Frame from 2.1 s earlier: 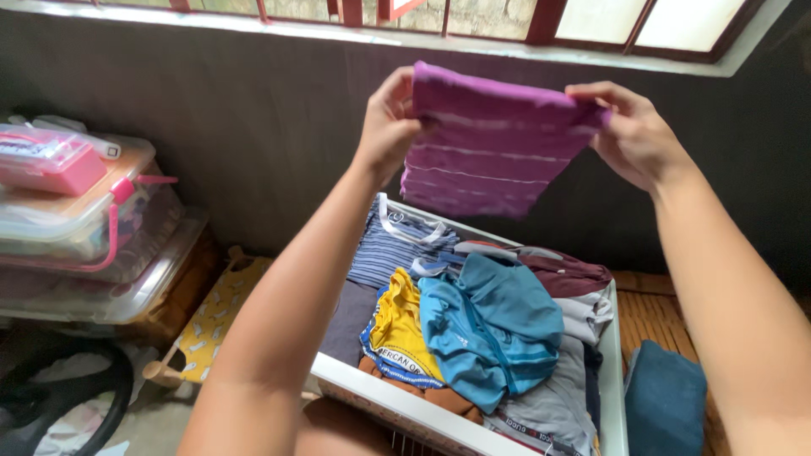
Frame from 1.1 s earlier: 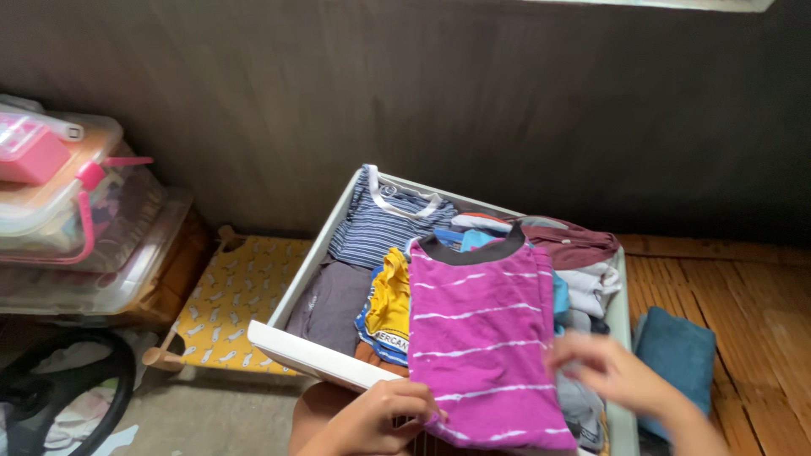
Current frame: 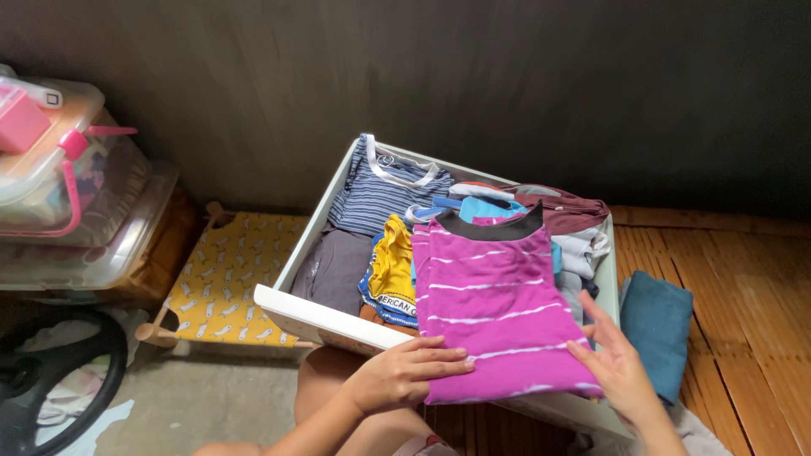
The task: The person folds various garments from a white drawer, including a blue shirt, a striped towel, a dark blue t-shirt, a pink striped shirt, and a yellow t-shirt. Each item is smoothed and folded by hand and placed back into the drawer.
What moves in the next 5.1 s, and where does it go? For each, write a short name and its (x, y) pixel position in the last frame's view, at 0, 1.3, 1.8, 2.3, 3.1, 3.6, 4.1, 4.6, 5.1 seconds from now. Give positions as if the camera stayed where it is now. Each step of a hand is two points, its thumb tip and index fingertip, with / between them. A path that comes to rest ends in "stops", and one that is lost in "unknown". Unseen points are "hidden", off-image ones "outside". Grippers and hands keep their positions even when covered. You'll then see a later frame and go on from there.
magenta striped shirt: (492, 308) (485, 267) (515, 290) (481, 204) (471, 241) (464, 261) (466, 247) (465, 245) (498, 292)
left hand: (431, 395)/(416, 389) (441, 277)/(434, 265) (457, 293)/(437, 278) (440, 193)/(436, 194) (431, 283)/(437, 252) (415, 272)/(424, 282) (416, 239)/(408, 223) (412, 242)/(415, 253) (477, 337)/(485, 348)
right hand: (560, 355)/(568, 310) (529, 289)/(526, 308) (527, 295)/(512, 287) (467, 262)/(451, 250) (525, 263)/(517, 254) (516, 255)/(522, 241) (492, 247)/(473, 237) (463, 240)/(466, 222) (513, 287)/(494, 291)

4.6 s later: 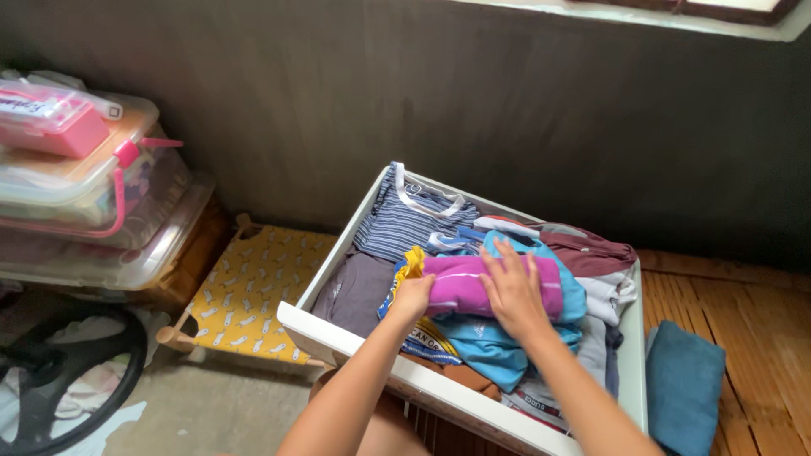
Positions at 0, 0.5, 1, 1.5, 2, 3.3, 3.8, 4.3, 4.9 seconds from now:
magenta striped shirt: (488, 286) (523, 339) (707, 382) (683, 386) (682, 384) (695, 395) stops
yellow printed t-shirt: (416, 310) (416, 310) (416, 310) (416, 310) (416, 310) (416, 310) (416, 310) (438, 267) (596, 279)
light blue shirt: (497, 336) (497, 336) (497, 336) (497, 336) (497, 336) (515, 302) (500, 317) (508, 341) (508, 341)
left hand: (434, 277)/(435, 288) (495, 383)/(502, 396) (503, 336)/(508, 339) (512, 338)/(513, 336) (523, 335)/(524, 332) (394, 318)/(396, 303) (403, 316)/(394, 310) (431, 252)/(440, 261) (505, 292)/(504, 296)
right hand: (487, 282)/(490, 263) (536, 335)/(515, 336) (716, 395)/(708, 382) (702, 402)/(735, 380) (654, 353)/(691, 336) (491, 317)/(486, 287) (497, 320)/(503, 294) (421, 344)/(453, 284) (566, 362)/(573, 306)

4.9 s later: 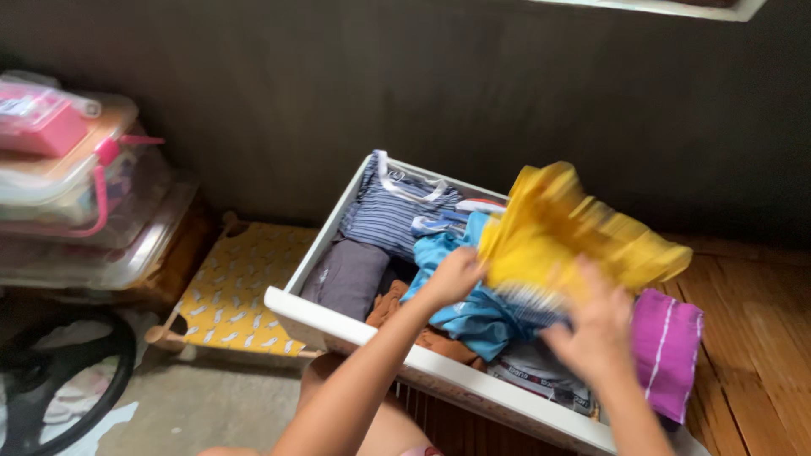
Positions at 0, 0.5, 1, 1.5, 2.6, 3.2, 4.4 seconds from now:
yellow printed t-shirt: (570, 243) (542, 274) (555, 258) (506, 273) (515, 258) (521, 269) (490, 260)
left hand: (486, 264)/(485, 269) (487, 292)/(476, 281) (517, 261)/(507, 244) (558, 259)/(547, 257) (447, 281)/(434, 233) (450, 272)/(451, 250) (428, 217)/(426, 202)
right hand: (544, 324)/(549, 270) (509, 333)/(525, 278) (593, 250)/(570, 248) (582, 257)/(574, 246) (615, 249)/(609, 233) (499, 240)/(491, 232) (497, 239)/(505, 221)

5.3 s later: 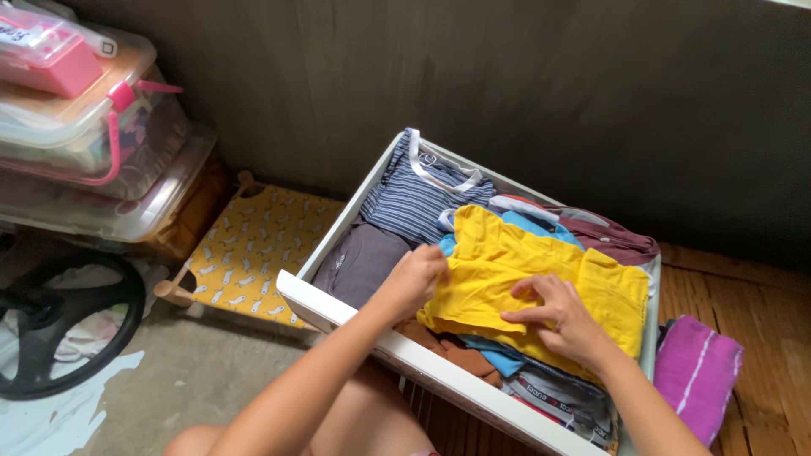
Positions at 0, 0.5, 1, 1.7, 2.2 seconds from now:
yellow printed t-shirt: (532, 289) (536, 289) (542, 297) (546, 305) (556, 308)
left hand: (436, 277)/(446, 278) (443, 234)/(444, 242) (548, 350)/(539, 287) (543, 350)/(548, 297) (538, 374)/(570, 314)
right hand: (534, 328)/(504, 318) (508, 328)/(511, 321) (592, 326)/(624, 299) (666, 369)/(658, 375) (624, 402)/(590, 402)

